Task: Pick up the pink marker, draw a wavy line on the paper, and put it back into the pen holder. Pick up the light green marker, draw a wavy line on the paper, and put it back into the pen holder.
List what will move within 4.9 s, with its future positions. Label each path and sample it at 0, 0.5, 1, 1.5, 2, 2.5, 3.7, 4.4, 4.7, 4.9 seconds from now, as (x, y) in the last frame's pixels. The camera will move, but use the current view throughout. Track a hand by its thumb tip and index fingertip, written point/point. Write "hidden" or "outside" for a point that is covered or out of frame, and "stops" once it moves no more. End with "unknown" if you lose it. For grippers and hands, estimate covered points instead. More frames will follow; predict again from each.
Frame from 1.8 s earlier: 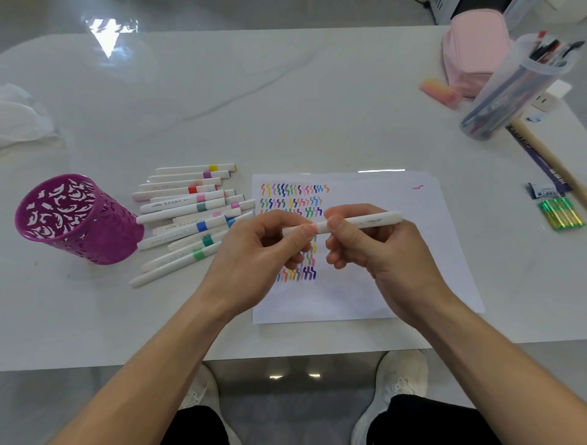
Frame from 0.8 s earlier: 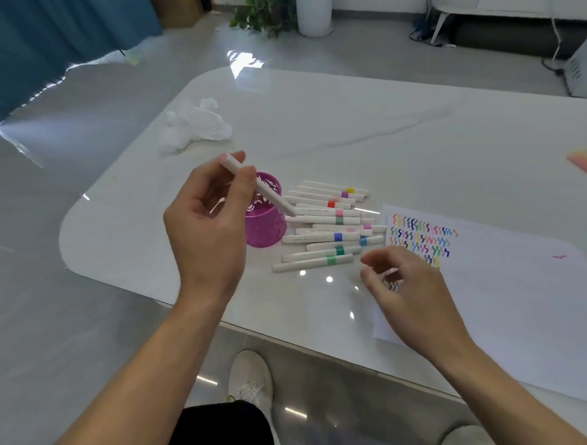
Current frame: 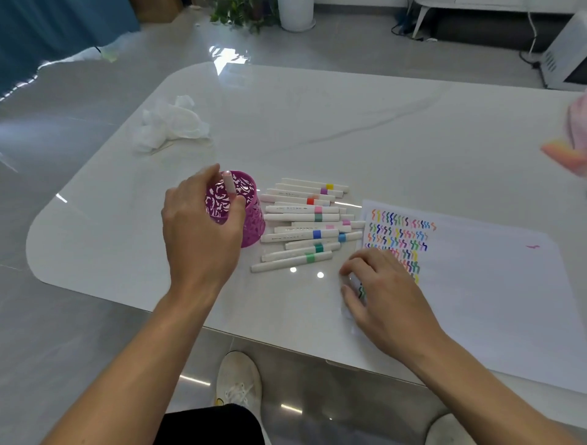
white marker with light green band: (292, 261) (292, 261) (292, 261) (282, 268) (443, 263) (446, 273) (449, 280) (448, 287) (446, 289) (451, 292)
left hand: (239, 194)/(216, 166) (320, 252)/(327, 233) (312, 267)/(327, 248) (333, 262)/(344, 250) (411, 247)/(411, 236) (411, 260)/(418, 263) (407, 257)/(403, 282) (410, 267)/(399, 291) (407, 265)/(392, 289) (407, 264)/(394, 289)
right hand: (344, 286)/(342, 273) (363, 280)/(362, 265) (388, 277)/(391, 264) (383, 281)/(386, 269) (409, 261)/(399, 240) (415, 272)/(413, 271) (418, 274)/(407, 272) (416, 282)/(410, 281) (409, 282)/(415, 285) (408, 281)/(434, 294)

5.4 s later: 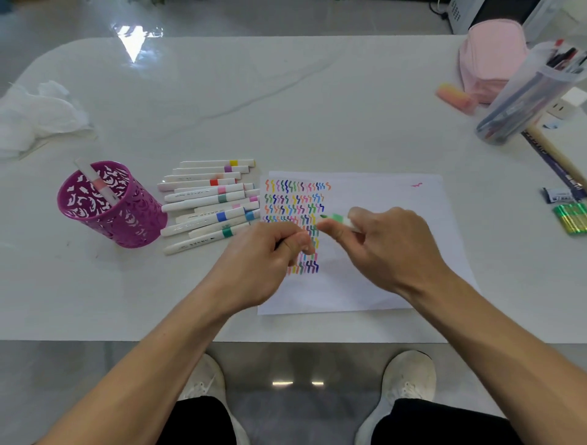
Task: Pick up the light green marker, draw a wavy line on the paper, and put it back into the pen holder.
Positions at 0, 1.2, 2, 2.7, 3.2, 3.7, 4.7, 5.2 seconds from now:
white marker with light green band: (353, 226) (376, 186) (367, 191) (367, 193) (379, 190) (383, 222) (368, 224) (379, 221)
left hand: (303, 232)/(307, 254) (314, 227)/(308, 228) (318, 225)/(316, 190) (317, 226)/(316, 194) (315, 228)/(309, 225) (311, 223)/(308, 213) (325, 239)/(328, 227) (331, 233)/(334, 231)
right hand: (322, 220)/(376, 239) (351, 172)/(344, 188) (345, 187)/(354, 191) (344, 195)/(356, 197) (358, 175)/(367, 172) (353, 211)/(361, 217) (348, 203)/(363, 226) (369, 190)/(376, 226)

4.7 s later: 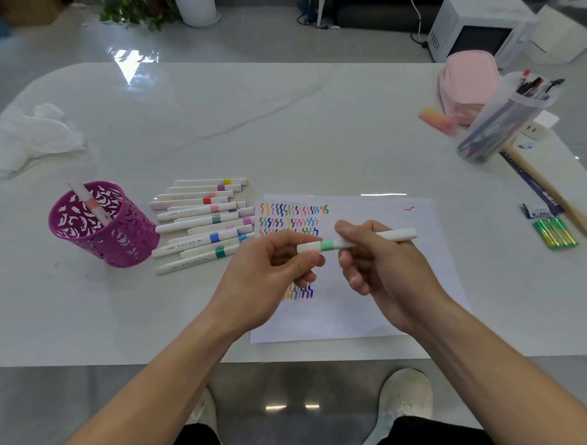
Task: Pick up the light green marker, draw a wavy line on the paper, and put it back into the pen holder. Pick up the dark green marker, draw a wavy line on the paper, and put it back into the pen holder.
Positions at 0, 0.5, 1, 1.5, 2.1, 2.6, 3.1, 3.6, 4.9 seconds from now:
white marker with light green band: (358, 241) (368, 238) (368, 245) (359, 240) (248, 234) (73, 194) (91, 208) (73, 229) (73, 229)
white marker with dark green band: (199, 259) (199, 259) (199, 259) (199, 259) (199, 259) (199, 259) (199, 259) (199, 259) (289, 240)
left hand: (317, 256)/(319, 244) (322, 251)/(326, 249) (319, 252)/(320, 251) (318, 248)/(326, 245) (220, 224)/(221, 211) (16, 185)/outside (73, 204)/(72, 194) (141, 223)/(126, 186) (286, 236)/(299, 220)
right hand: (339, 220)/(353, 243) (358, 208)/(365, 243) (355, 223)/(353, 250) (346, 215)/(343, 242) (279, 243)/(283, 248) (264, 283)/(264, 283) (259, 281)/(259, 279) (263, 271)/(265, 263) (275, 270)/(273, 228)

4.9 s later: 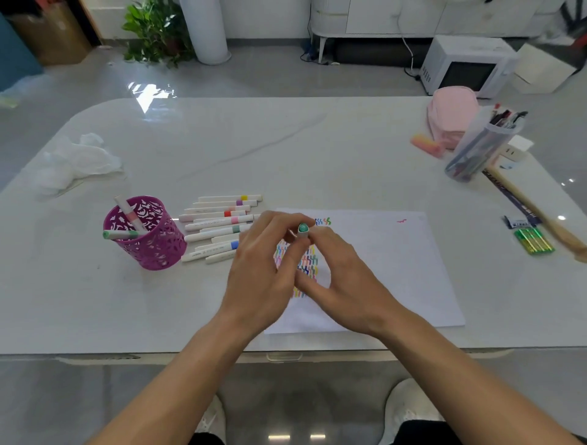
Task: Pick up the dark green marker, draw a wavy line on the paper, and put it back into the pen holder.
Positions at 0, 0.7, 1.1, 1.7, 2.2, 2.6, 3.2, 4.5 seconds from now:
white marker with dark green band: (303, 240) (318, 259) (318, 254) (353, 243) (371, 228) (362, 224) (358, 225) (376, 241)
left hand: (300, 237)/(311, 223) (306, 249)/(310, 265) (302, 242)/(307, 257) (317, 260)/(316, 260) (325, 265)/(320, 263) (330, 267)/(326, 260) (331, 266)/(327, 260) (322, 249)/(323, 242)
right hand: (291, 266)/(289, 232) (313, 260)/(319, 264) (318, 249)/(314, 251) (359, 239)/(345, 228) (353, 222)/(357, 219) (344, 222)/(349, 224) (342, 224)/(346, 225) (354, 242)/(359, 247)

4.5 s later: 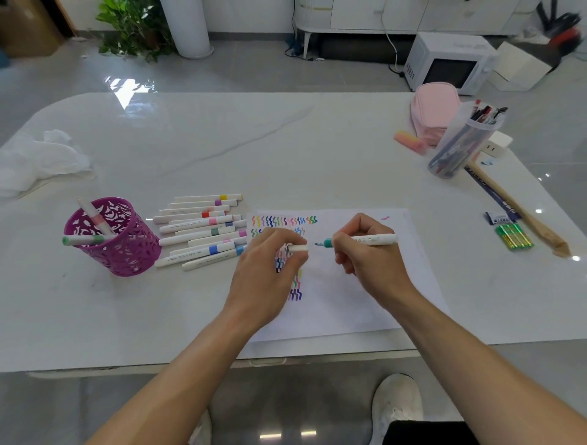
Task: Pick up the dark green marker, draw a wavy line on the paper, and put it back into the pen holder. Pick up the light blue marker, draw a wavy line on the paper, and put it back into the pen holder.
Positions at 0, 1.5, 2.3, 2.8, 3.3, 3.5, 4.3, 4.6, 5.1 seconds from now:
white marker with dark green band: (358, 240) (328, 252) (277, 249) (160, 238) (77, 211) (104, 218) (110, 232) stops
white marker with light blue band: (216, 258) (216, 258) (216, 258) (216, 258) (216, 258) (216, 258) (216, 258) (223, 257) (227, 249)
left hand: (303, 250)/(304, 242) (298, 270)/(295, 260) (268, 253)/(264, 237) (159, 224)/(148, 201) (73, 199)/(58, 182) (112, 220)/(101, 197) (202, 254)/(209, 228) (225, 265)/(230, 246) (224, 257)/(226, 246)
right hand: (335, 242)/(340, 247) (310, 254)/(309, 259) (300, 255)/(300, 255) (243, 288)/(249, 271) (241, 297)/(247, 281) (240, 296)/(249, 280) (260, 272)/(262, 254) (301, 257)/(311, 245) (306, 262)/(314, 251)

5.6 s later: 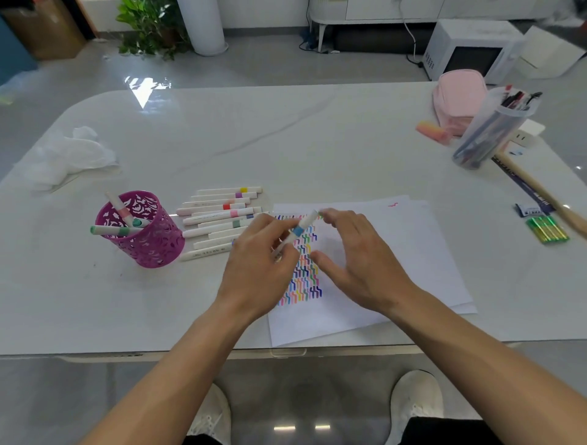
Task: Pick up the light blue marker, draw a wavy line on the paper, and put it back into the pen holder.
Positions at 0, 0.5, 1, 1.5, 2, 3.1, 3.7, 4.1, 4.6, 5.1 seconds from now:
white marker with light blue band: (293, 236) (311, 259) (323, 256) (320, 255) (313, 246) (333, 257) (345, 258) (359, 230) (380, 221) (363, 216)
white paper with colorful wavy lines: (358, 262) (358, 262) (358, 262) (358, 262) (358, 262) (360, 272) (359, 272) (359, 272) (358, 278) (353, 279)
left hand: (290, 238)/(301, 215) (313, 262)/(316, 260) (321, 258)/(319, 268) (322, 256)/(313, 266) (308, 232)/(315, 236) (318, 262)/(320, 252) (311, 266)/(315, 256) (312, 267)/(315, 261) (328, 272)/(328, 265) (327, 269)/(332, 261)
right hand: (313, 253)/(320, 215) (317, 258)/(312, 258) (323, 251)/(324, 271) (321, 249)/(322, 267) (324, 244)/(313, 248) (321, 259)/(322, 256) (320, 261)/(333, 264) (353, 235)/(344, 238) (359, 213)/(347, 223) (346, 218)/(357, 221)

